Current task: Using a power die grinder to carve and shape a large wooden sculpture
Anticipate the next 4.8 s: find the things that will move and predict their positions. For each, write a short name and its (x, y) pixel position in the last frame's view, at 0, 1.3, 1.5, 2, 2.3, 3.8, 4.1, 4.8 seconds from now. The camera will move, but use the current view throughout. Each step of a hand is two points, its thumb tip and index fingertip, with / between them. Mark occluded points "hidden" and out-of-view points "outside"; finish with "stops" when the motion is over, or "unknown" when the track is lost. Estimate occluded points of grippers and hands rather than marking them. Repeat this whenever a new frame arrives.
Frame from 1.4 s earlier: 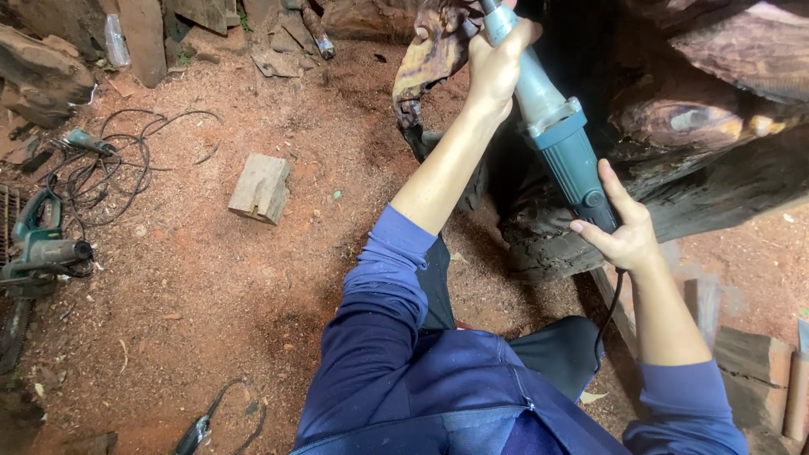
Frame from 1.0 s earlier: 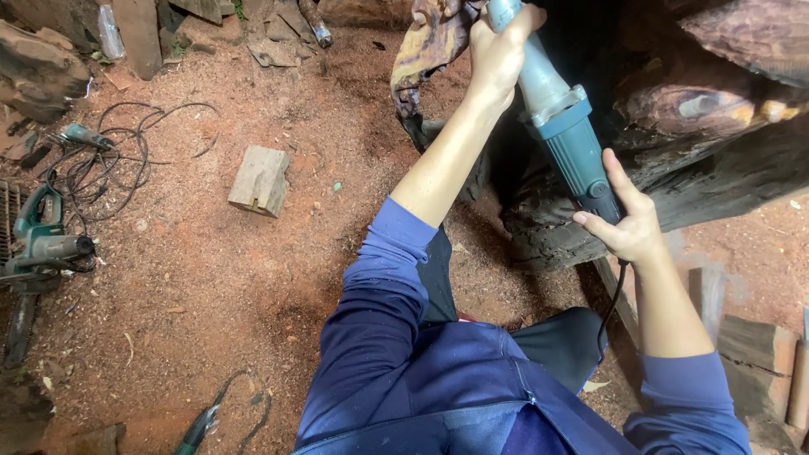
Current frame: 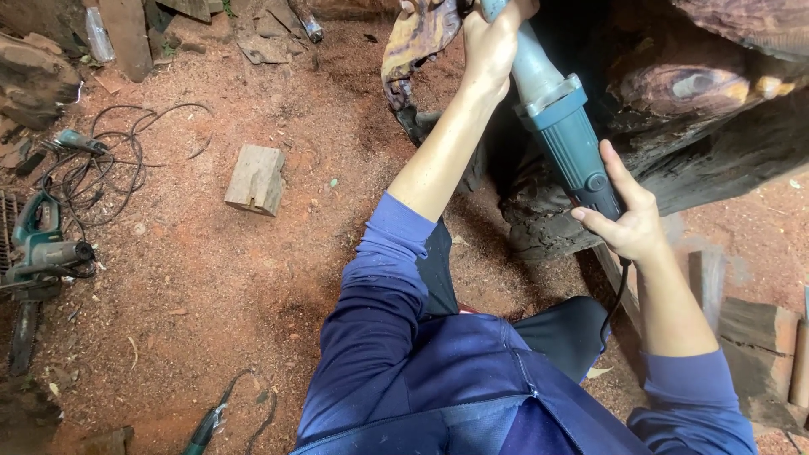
left hand: (519, 7)/(528, 20) (530, 6)/(527, 9) (530, 1)/(535, 2) (521, 0)/(523, 7) outside/(528, 7) outside/(535, 1) outside/(538, 5) (534, 8)/(537, 21)

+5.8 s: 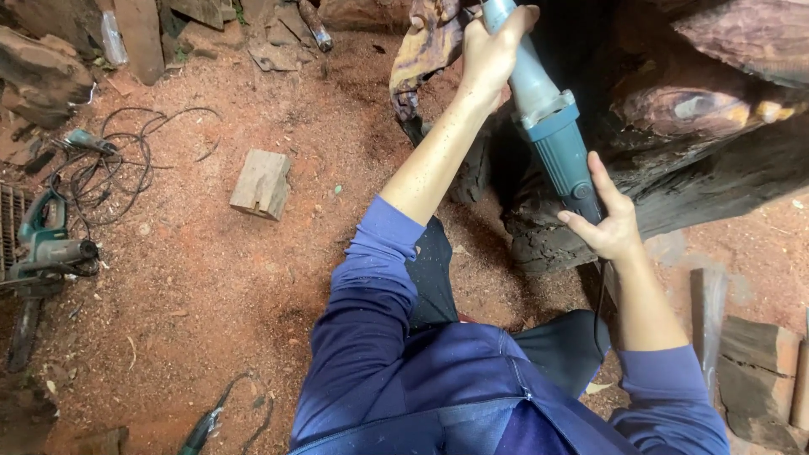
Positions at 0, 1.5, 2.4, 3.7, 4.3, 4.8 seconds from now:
teal and silver die grinder: (549, 116) (555, 117) (551, 120) (560, 146) (557, 112) (561, 111)
left hand: (526, 14)/(534, 22) (528, 20)/(532, 38) (531, 11)/(539, 17) (545, 38)/(529, 19) (523, 4)/(526, 5) (531, 10)/(533, 12)
right hand: (565, 219)/(592, 157) (571, 232)/(601, 162) (571, 240)/(600, 170) (580, 260)/(610, 191) (584, 223)/(608, 156) (588, 221)/(609, 152)

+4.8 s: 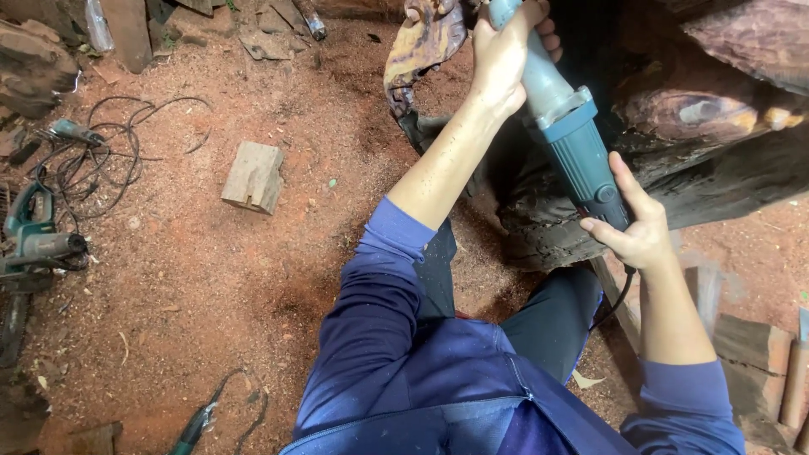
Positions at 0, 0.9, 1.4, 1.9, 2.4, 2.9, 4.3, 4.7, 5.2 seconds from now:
teal and silver die grinder: (566, 115) (569, 116) (575, 113) (575, 110) (577, 111) (574, 111) (572, 114) (567, 136) (538, 120)
left hand: (538, 8)/(540, 9) (541, 8)/(544, 12) (543, 10)/(536, 11) (544, 5)/(545, 12) (543, 9)/(544, 10) (543, 8)/(538, 9) (539, 16)/(537, 11) (535, 35)/(520, 16) (517, 20)/outside
right hand: (589, 229)/(615, 159) (594, 231)/(618, 161) (600, 232)/(625, 160) (598, 227)/(625, 156) (601, 226)/(627, 153) (602, 227)/(627, 154) (603, 232)/(628, 159) (593, 245)/(619, 176) (556, 226)/(585, 161)

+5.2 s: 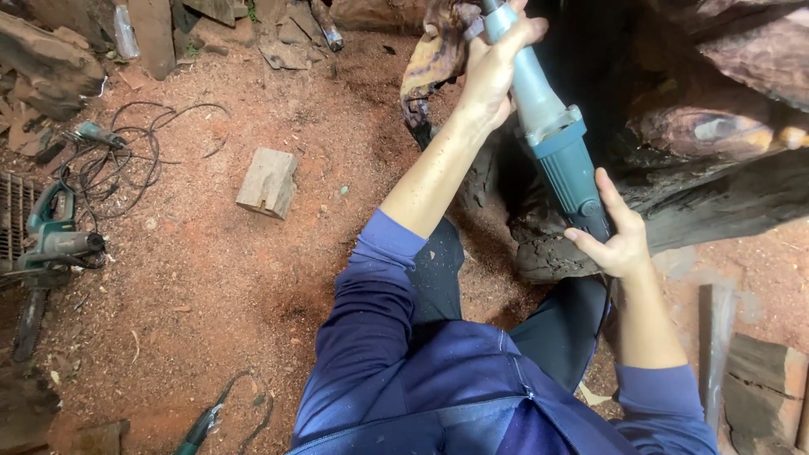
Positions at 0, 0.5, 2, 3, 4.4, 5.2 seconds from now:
teal and silver die grinder: (555, 131) (553, 128) (533, 185) (489, 155) (502, 164) (545, 203)
left hand: (537, 34)/outside (534, 25)/(533, 29) (542, 77)/(536, 80) (514, 50)/(505, 43) (525, 70)/(510, 45) (575, 119)/(566, 103)
right hand: (571, 237)/(602, 173) (569, 230)/(599, 168) (526, 275)/(562, 220) (477, 249)/(515, 194) (489, 279)/(527, 216) (538, 294)/(581, 236)

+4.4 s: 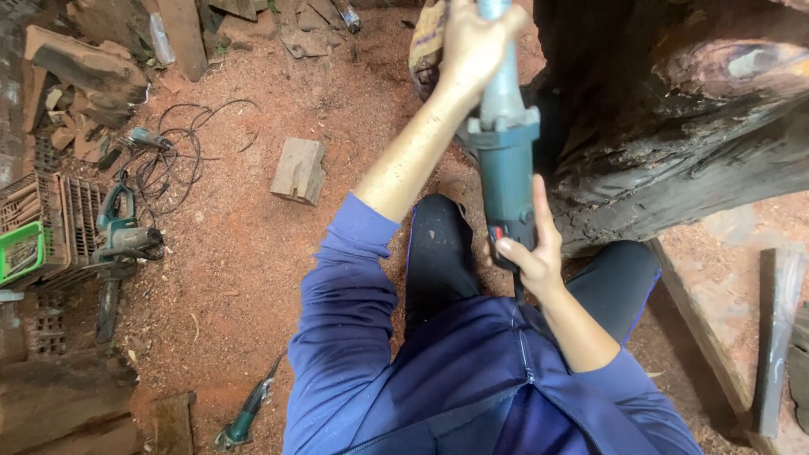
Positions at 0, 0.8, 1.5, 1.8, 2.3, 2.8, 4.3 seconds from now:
teal and silver die grinder: (503, 130) (554, 168) (567, 84) (567, 82) (550, 202) (544, 215) (547, 83)
left hand: (519, 26)/(502, 2) (577, 73)/(569, 58) outside outside (583, 120)/(582, 116) (564, 138)/(569, 135) outside
right hand: (498, 250)/(534, 183) (554, 264)/(597, 201) (587, 191)/(618, 119) (586, 193)/(617, 118) (528, 292)/(581, 241) (534, 303)/(576, 253) (549, 215)/(591, 137)

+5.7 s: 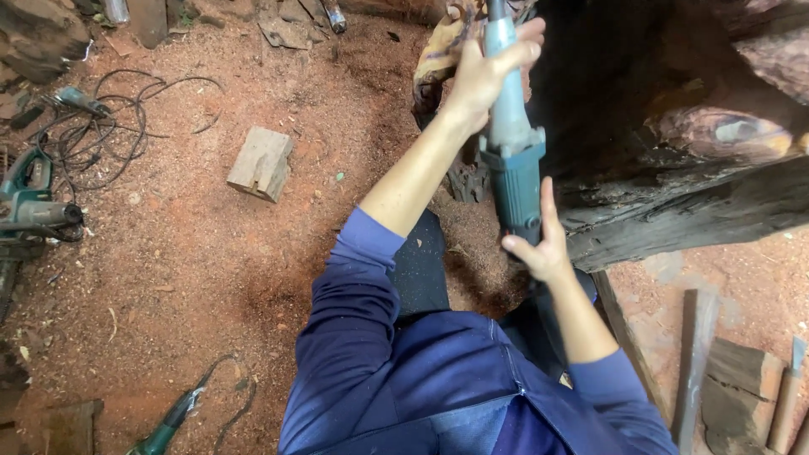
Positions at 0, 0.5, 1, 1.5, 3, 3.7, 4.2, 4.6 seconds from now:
teal and silver die grinder: (513, 149) (506, 126) (501, 132) (500, 135) (507, 141) (515, 143) (515, 142) (519, 149)
left hand: (536, 55)/(534, 23) (512, 27)/(524, 11) (521, 32)/(528, 9) (519, 42)/(533, 9) (525, 48)/(524, 27) (531, 53)/(528, 20) (532, 51)/(530, 19) (539, 66)/(533, 29)
right hand: (506, 242)/(550, 180) (502, 225)/(539, 159) (493, 228)/(532, 167) (487, 230)/(529, 170) (497, 228)/(538, 169) (506, 232)/(545, 172) (507, 232)/(546, 171) (503, 243)/(545, 182)

